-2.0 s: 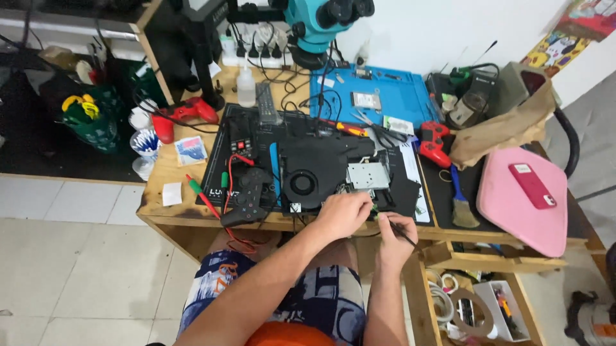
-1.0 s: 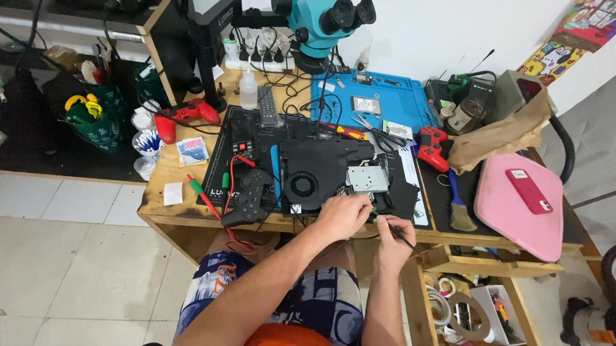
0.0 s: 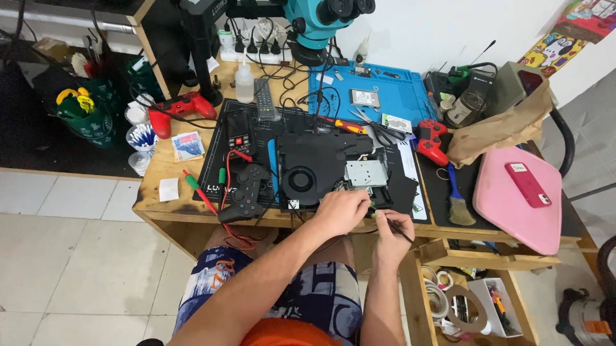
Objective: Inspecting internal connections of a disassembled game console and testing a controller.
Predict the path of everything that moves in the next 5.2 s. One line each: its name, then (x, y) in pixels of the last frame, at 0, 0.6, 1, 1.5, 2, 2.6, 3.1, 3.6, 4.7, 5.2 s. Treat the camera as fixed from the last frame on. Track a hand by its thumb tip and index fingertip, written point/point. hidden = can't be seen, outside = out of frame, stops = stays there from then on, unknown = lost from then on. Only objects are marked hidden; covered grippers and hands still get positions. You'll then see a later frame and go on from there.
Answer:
black multimeter probe: (395, 226) (394, 226) (394, 226) (394, 227) (395, 227) (395, 227) (428, 236) (426, 238) hidden hidden
black power cord with plug: (284, 123) (284, 123) (284, 123) (284, 123) (284, 123) (284, 123) (284, 123) (284, 123) (291, 116) (295, 113)
left hand: (366, 202)/(366, 205) (366, 201)/(364, 207) (366, 201)/(365, 206) (366, 201)/(364, 206) (366, 201)/(364, 207) (366, 202)/(364, 207) (368, 208)/(366, 211) (356, 205)/(359, 206) (314, 164)/(314, 150) (312, 169)/(311, 152)
right hand: (377, 210)/(386, 218) (376, 211)/(385, 218) (377, 210)/(386, 218) (377, 211)/(386, 218) (377, 212)/(386, 219) (377, 212)/(386, 219) (412, 214)/(420, 223) (408, 213)/(415, 223) (285, 129)/(294, 129) (289, 119)/(297, 123)

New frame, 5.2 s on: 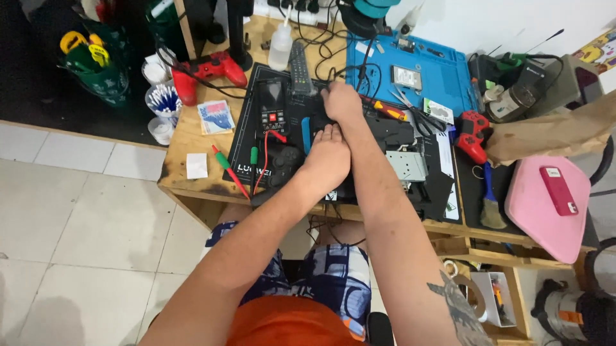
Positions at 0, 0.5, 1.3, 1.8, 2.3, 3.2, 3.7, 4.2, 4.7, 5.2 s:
black multimeter probe: hidden hidden hidden hidden hidden hidden hidden hidden (395, 214) (448, 245)
black power cord with plug: (328, 86) (319, 89) (319, 89) (319, 90) (321, 93) (318, 95) (318, 94) (320, 99) (319, 104) (319, 104)
left hand: (342, 152)/(342, 133) (340, 154)/(341, 134) (340, 155)/(341, 133) (342, 156)/(342, 134) (343, 156)/(341, 134) (352, 171)/(337, 131) (352, 169)/(337, 132) (353, 167)/(339, 132) (349, 164)/(345, 139) (403, 205)/(402, 205)
right hand: (320, 91)/(328, 97) (313, 98)/(322, 96) (314, 94)/(325, 93) (312, 100)/(321, 104) (313, 104)/(323, 105) (314, 105)/(321, 101) (310, 107)/(318, 100) (314, 110)/(324, 108) (483, 178)/(450, 174) (422, 225)/(434, 231)

